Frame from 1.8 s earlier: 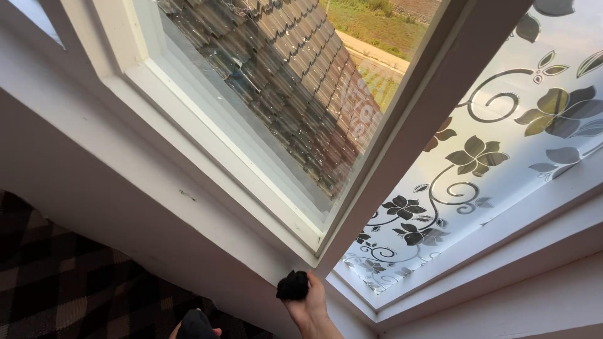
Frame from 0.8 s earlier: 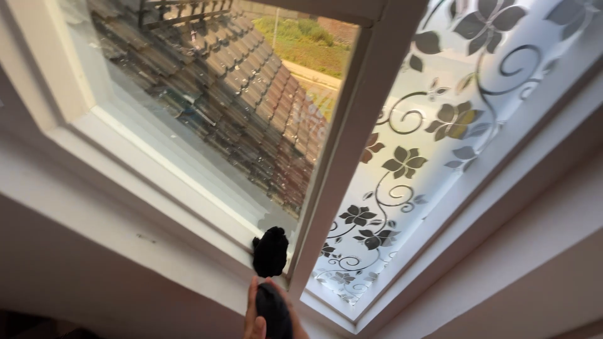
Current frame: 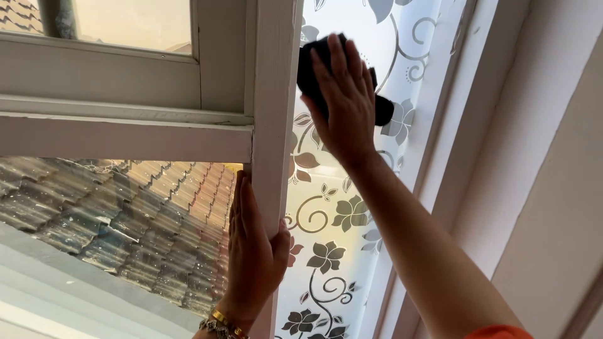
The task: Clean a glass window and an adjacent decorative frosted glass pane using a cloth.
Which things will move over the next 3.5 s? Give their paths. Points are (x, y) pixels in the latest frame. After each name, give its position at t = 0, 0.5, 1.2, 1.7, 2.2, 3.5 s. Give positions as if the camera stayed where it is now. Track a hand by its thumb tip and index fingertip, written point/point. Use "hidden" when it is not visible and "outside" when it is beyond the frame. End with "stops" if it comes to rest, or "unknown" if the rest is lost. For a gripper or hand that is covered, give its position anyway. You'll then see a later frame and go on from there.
folded black cloth: (334, 80) (306, 294) (329, 216) (368, 101) (351, 206) (376, 68)
left hand: (286, 218)/(246, 174) (277, 223)/(239, 179) (266, 230)/(225, 184) (266, 229)/(225, 181) (259, 231)/(216, 184) (260, 231)/(218, 185)
right hand: (303, 97)/(316, 53) (301, 299)/(283, 287) (321, 232)/(319, 203) (360, 116)/(362, 82) (344, 222)/(344, 196) (368, 88)/(373, 50)

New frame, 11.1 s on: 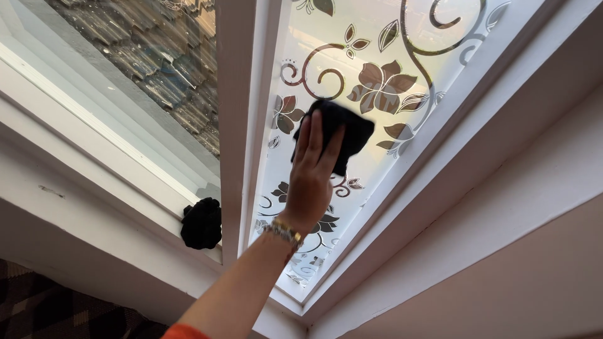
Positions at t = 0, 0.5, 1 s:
folded black cloth: (336, 134) (299, 249) (238, 302)
left hand: (318, 170)/(340, 135) (307, 264)/(326, 252) (222, 323)/(244, 297)

